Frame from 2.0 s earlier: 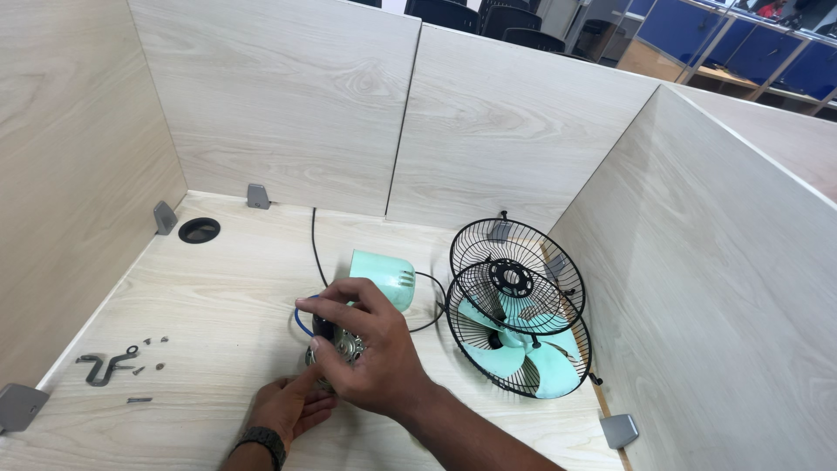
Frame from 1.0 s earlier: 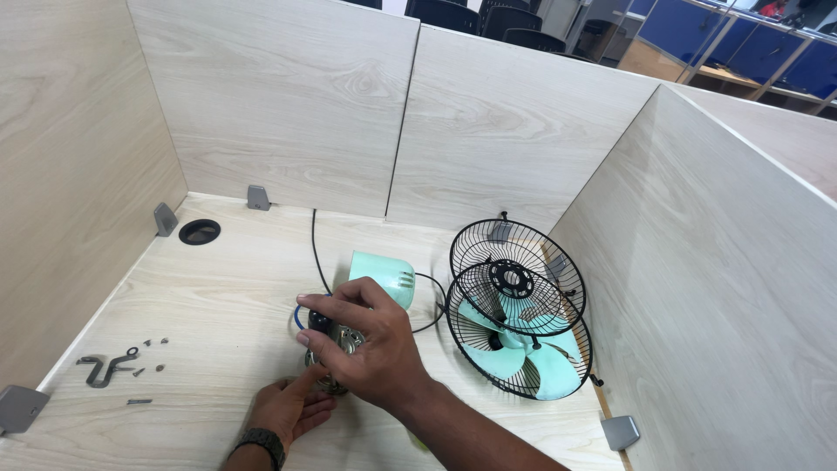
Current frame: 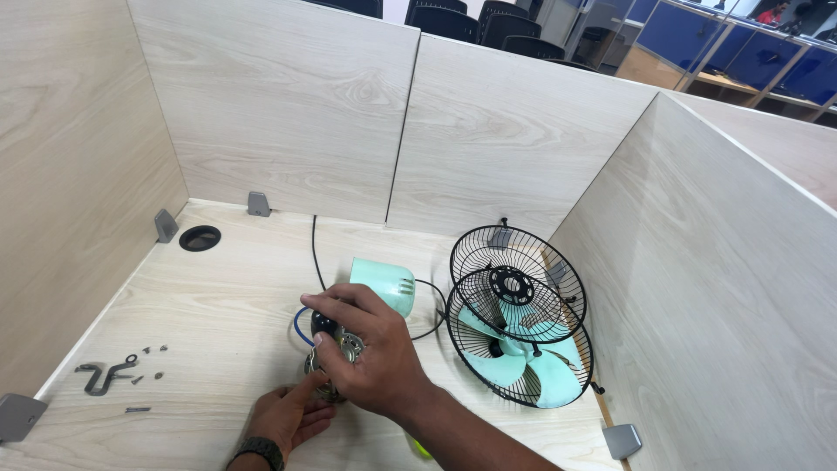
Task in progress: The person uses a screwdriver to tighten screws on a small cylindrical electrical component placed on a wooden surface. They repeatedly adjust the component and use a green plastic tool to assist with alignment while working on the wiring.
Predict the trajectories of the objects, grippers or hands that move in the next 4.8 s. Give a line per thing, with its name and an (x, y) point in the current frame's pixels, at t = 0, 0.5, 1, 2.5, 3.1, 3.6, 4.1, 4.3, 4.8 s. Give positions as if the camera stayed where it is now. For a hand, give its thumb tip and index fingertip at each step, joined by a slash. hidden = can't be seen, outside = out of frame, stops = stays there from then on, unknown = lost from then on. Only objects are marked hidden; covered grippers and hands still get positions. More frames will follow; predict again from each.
right hand: (315, 341)/(302, 300) (304, 350)/(302, 309) (310, 343)/(307, 304) (302, 358)/(296, 322) (321, 354)/(312, 313) (319, 349)/(309, 312) (320, 347)/(311, 321) (315, 353)/(311, 323) (315, 352)/(311, 324)

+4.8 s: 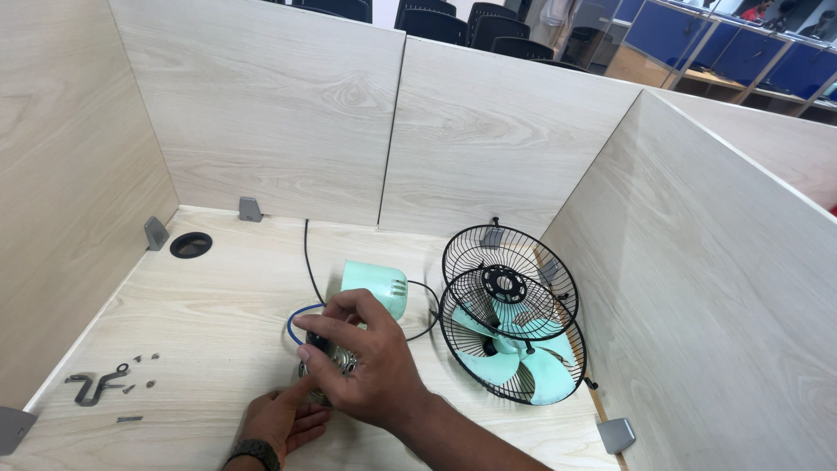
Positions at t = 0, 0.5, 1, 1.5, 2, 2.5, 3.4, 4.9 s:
right hand: (305, 355)/(300, 327) (309, 356)/(290, 326) (299, 358)/(292, 323) (301, 359)/(298, 326) (307, 358)/(296, 323) (297, 365)/(292, 326) (313, 358)/(298, 323) (309, 377)/(293, 336)

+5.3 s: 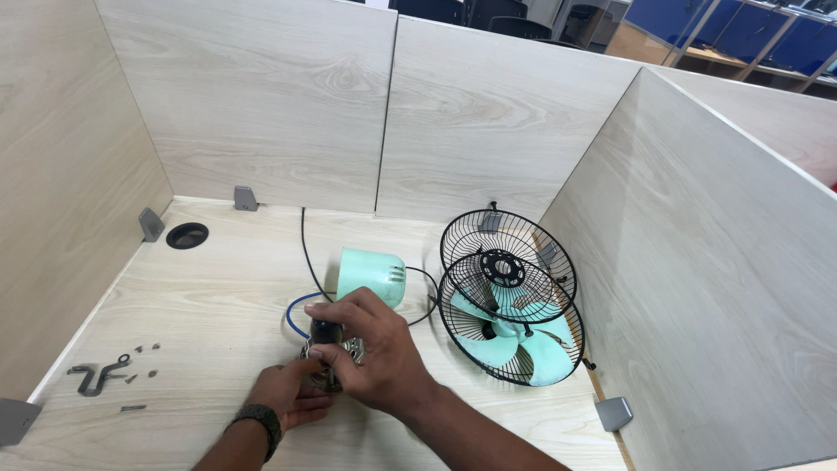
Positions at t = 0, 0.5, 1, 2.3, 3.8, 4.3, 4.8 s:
black-handled screwdriver: (326, 336) (335, 326) (332, 325) (340, 329) (354, 326) stops
left hand: (317, 358)/(320, 375) (323, 359)/(322, 375) (322, 359)/(323, 374) (327, 354)/(313, 360) stops
right hand: (314, 350)/(308, 311) (332, 342)/(326, 294) (329, 343)/(317, 292) (340, 341)/(316, 303) (353, 340)/(327, 299) (350, 343)/(336, 304) (348, 347)/(333, 305)

